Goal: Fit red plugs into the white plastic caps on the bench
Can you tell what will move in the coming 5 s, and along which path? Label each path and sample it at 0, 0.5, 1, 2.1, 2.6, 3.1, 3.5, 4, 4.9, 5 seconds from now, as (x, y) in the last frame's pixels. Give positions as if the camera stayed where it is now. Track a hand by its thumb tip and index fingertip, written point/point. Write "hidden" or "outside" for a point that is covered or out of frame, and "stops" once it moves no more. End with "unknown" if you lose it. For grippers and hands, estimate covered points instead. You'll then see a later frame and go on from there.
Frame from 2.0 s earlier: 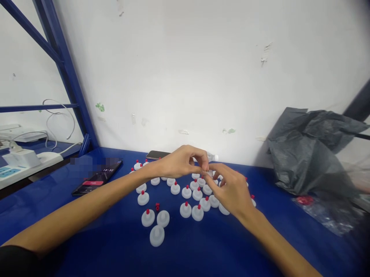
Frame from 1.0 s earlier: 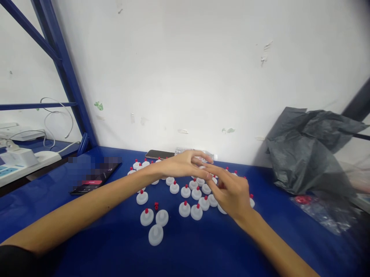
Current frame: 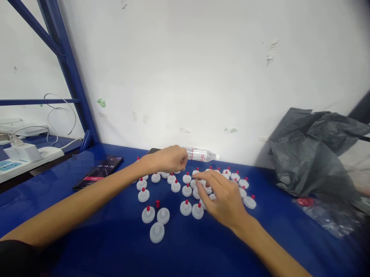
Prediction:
white plastic cap: (164, 215) (163, 215) (178, 209) (195, 177) (195, 175) (160, 187) hidden hidden (162, 189) (162, 189)
white plastic cap: (157, 232) (157, 232) (157, 232) (157, 232) (157, 232) (157, 232) (157, 232) (166, 225) (194, 178) (195, 177)
small red plug: (158, 202) (157, 204) hidden (195, 172) (196, 170) hidden hidden hidden (163, 184) (163, 184)
small red plug: (158, 206) (158, 206) (158, 206) (158, 206) (158, 206) (158, 206) (158, 206) (171, 194) (191, 176) (192, 173)
left hand: (178, 173)/(180, 174) (159, 221)/(161, 201) unknown
right hand: (199, 181)/(191, 181) (160, 228)/(155, 222) (172, 210)/(169, 210) (197, 182)/(186, 181) (207, 184)/(188, 182) (180, 204)/(171, 205) (150, 267)/(145, 243) (175, 226)/(158, 234) (193, 185)/(184, 183) (196, 183)/(185, 182)

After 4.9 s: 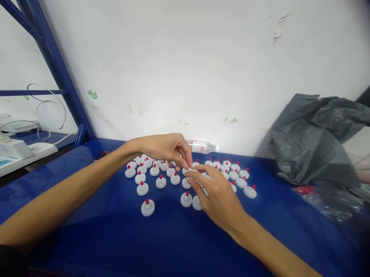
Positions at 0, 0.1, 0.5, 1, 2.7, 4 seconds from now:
white plastic cap: (194, 170) (195, 169) (197, 171) (196, 175) (171, 192) (171, 192)
small red plug: (190, 168) (191, 166) (189, 168) (189, 172) (171, 185) (171, 185)
left hand: (189, 173)/(190, 172) (192, 174)/(190, 171) (192, 178)/(189, 171) (191, 182)/(186, 174) (178, 142)/(170, 149) (162, 150)/(156, 149)
right hand: (193, 177)/(183, 175) (196, 175)/(184, 174) (209, 179)/(185, 176) (211, 181)/(188, 179) unknown

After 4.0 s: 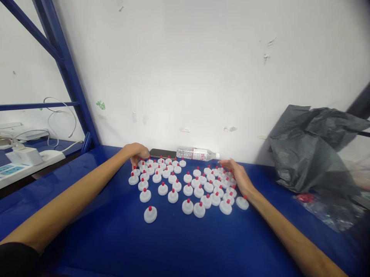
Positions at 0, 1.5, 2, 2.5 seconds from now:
left hand: (164, 157)/(158, 156) (162, 171)/(154, 172) unknown

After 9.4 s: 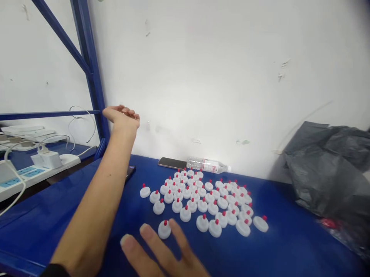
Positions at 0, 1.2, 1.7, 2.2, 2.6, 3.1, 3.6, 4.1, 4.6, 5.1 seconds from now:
white plastic cap: (145, 192) (162, 175) (194, 198) (238, 174) (259, 177) (265, 203) stops
white plastic cap: hidden hidden hidden hidden hidden hidden (252, 181) (206, 196) (198, 201) (202, 204)
left hand: (121, 104)/(118, 110) (160, 165)/(151, 176) (187, 188)/(172, 199) unknown

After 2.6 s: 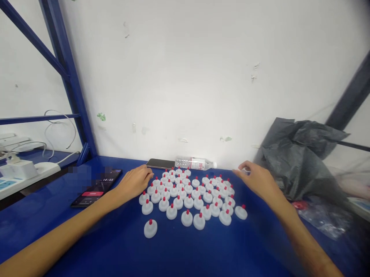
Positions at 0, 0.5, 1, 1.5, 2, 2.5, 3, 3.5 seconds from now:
white plastic cap: (238, 172) (242, 194) stops
white plastic cap: hidden hidden (234, 176) (190, 193) (183, 199) (188, 201) (189, 202) (184, 194)
left hand: (150, 173)/(149, 181) (144, 183)/(147, 184) (147, 180)/(148, 183) (170, 194)/(172, 193) (171, 194)/(170, 202) (166, 190)/(168, 196) (164, 198)/(170, 187) (177, 203)/(177, 201)
right hand: (238, 169)/(238, 173) (239, 187)/(236, 186) (232, 170)/(235, 176) (187, 194)/(179, 190) (177, 203)/(173, 194) (184, 201)/(181, 201) (181, 206)/(185, 210) (185, 195)/(184, 199)

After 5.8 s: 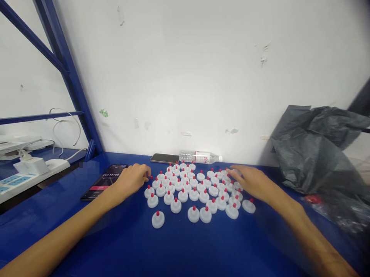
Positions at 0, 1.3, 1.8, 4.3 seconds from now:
white plastic cap: hidden (184, 192) (238, 161) hidden
left hand: (143, 178)/(148, 178) (178, 184)/(171, 201) (153, 161)/(152, 166) (182, 198)/(182, 195)
right hand: (229, 170)/(227, 171) (188, 197)/(163, 194) (235, 160)/(232, 159) (189, 192)/(175, 179)

